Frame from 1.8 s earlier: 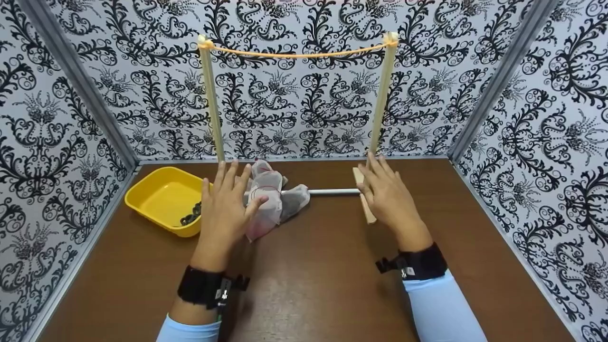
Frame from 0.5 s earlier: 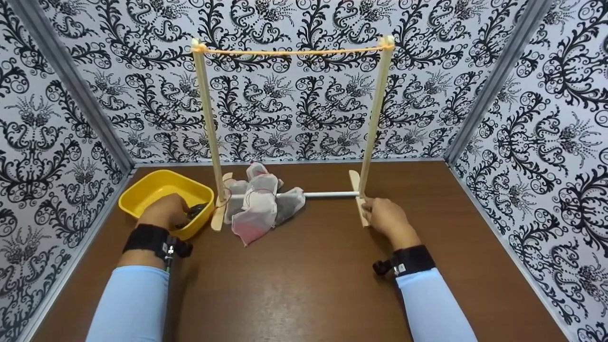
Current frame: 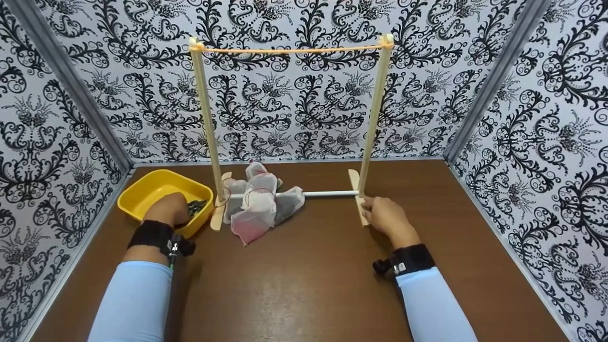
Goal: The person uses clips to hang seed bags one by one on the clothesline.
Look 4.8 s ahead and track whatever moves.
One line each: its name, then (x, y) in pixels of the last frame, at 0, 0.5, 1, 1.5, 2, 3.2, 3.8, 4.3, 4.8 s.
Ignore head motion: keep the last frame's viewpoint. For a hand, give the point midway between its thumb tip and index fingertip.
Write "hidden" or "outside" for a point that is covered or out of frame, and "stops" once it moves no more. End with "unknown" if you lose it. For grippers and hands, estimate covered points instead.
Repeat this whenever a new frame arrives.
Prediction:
mesh bag of red seeds: (255, 218) (255, 218) (255, 218) (255, 218) (255, 218) (262, 215) (257, 213) (248, 158) (235, 102)
dark green clip: hidden hidden (182, 173) (251, 183) (271, 189) (314, 182) (322, 181) (325, 172) (295, 92)
right hand: (363, 209) (363, 209) (364, 210) (364, 209) (338, 190) (321, 181) (329, 180) (332, 170) (303, 94)

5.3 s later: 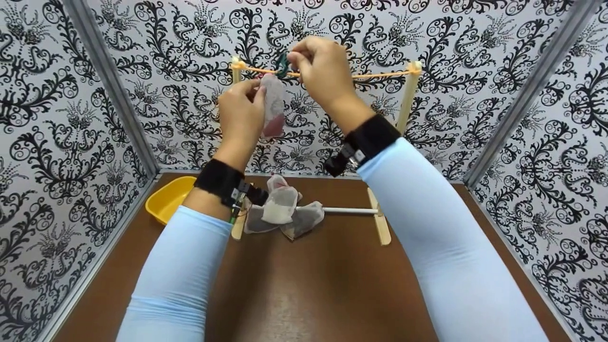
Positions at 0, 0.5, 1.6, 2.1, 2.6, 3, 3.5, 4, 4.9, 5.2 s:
mesh bag of red seeds: (273, 107) (276, 113) (283, 123) stops
dark green clip: (282, 66) (275, 73) (278, 91) stops
dark green clip: hidden hidden hidden hidden hidden hidden (254, 186) (285, 191) (318, 207) (328, 200)
left hand: (265, 88) (270, 88) (215, 210) (209, 227) unknown
right hand: (292, 59) (282, 68) (378, 212) (390, 236) (390, 236) (390, 237) (389, 236) (388, 230) (326, 209) (337, 202)

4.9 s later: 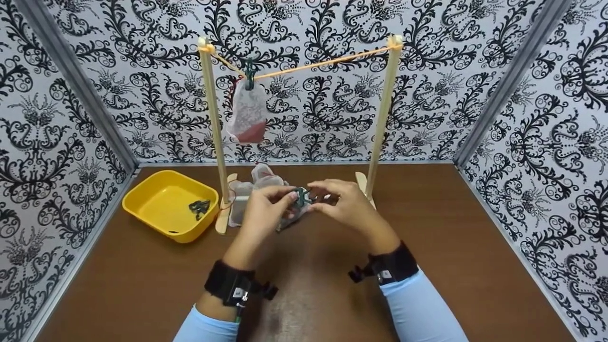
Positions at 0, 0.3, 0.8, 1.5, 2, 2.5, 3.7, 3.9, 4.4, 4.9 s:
mesh bag of large dark seeds: (290, 218) (290, 218) (300, 205) (295, 202) (284, 176) (280, 129) (272, 105) (273, 108) (276, 121) (272, 127)
dark green clip: (302, 197) (312, 189) (328, 182) (333, 180) (335, 179) (336, 177) (274, 69) (271, 74) (271, 94) (271, 94)
left hand: (297, 194) (297, 203) (299, 225) (289, 210) (281, 170) (275, 117) (268, 95) (272, 98) (270, 115) (219, 147)
right hand: (310, 199) (322, 190) (336, 184) (341, 181) (344, 180) (345, 177) (280, 66) (275, 70) (303, 93) (361, 165)

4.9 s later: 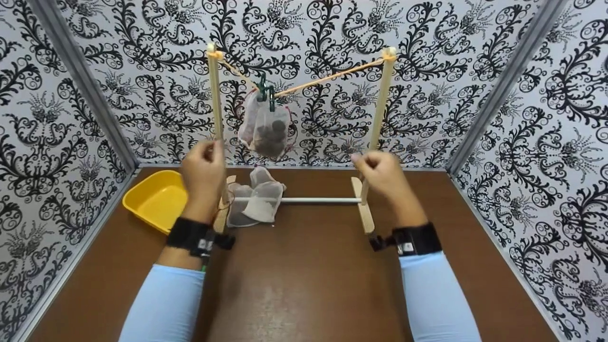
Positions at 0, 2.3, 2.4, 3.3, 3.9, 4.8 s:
dark green clip: hidden hidden hidden (257, 180) (285, 188) (311, 189)
left hand: (220, 148) (190, 222) (190, 223) (255, 181) (283, 186) (258, 200)
right hand: (357, 169) (371, 219) (371, 219) (370, 218) (321, 187) (320, 192)

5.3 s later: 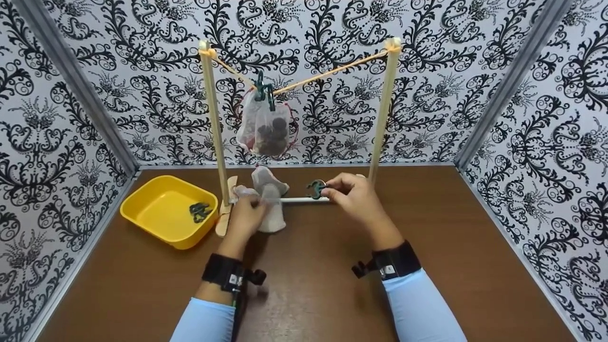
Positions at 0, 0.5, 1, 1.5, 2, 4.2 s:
mesh bag of white seeds: (271, 210) (248, 185) (229, 172) (227, 113) (239, 105) (243, 121)
dark green clip: (316, 189) (317, 191) (319, 185) (296, 101) (252, 73) (251, 91)
left hand: (268, 208) (247, 183) (226, 165) (223, 105) (239, 90) unknown
right hand: (326, 193) (326, 194) (329, 188) (306, 103) (259, 71) (375, 219)

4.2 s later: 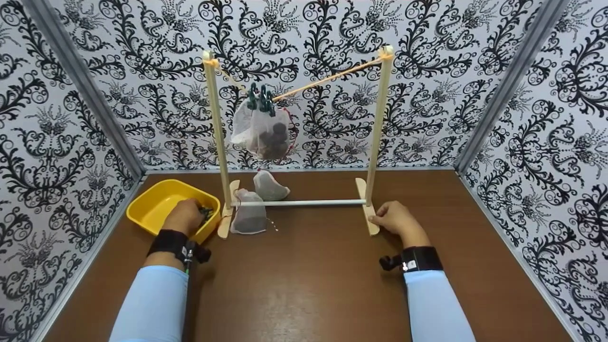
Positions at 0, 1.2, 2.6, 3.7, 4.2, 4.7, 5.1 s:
mesh bag of small gray seeds: (249, 214) (249, 214) (249, 214) (272, 197) (299, 163) (293, 131) (286, 131)
dark green clip: hidden (237, 178) (311, 188) (334, 178) (339, 173) (318, 94) (296, 92)
right hand: (375, 222) (376, 223) (322, 189) (344, 179) (350, 172) (327, 96) (301, 86)

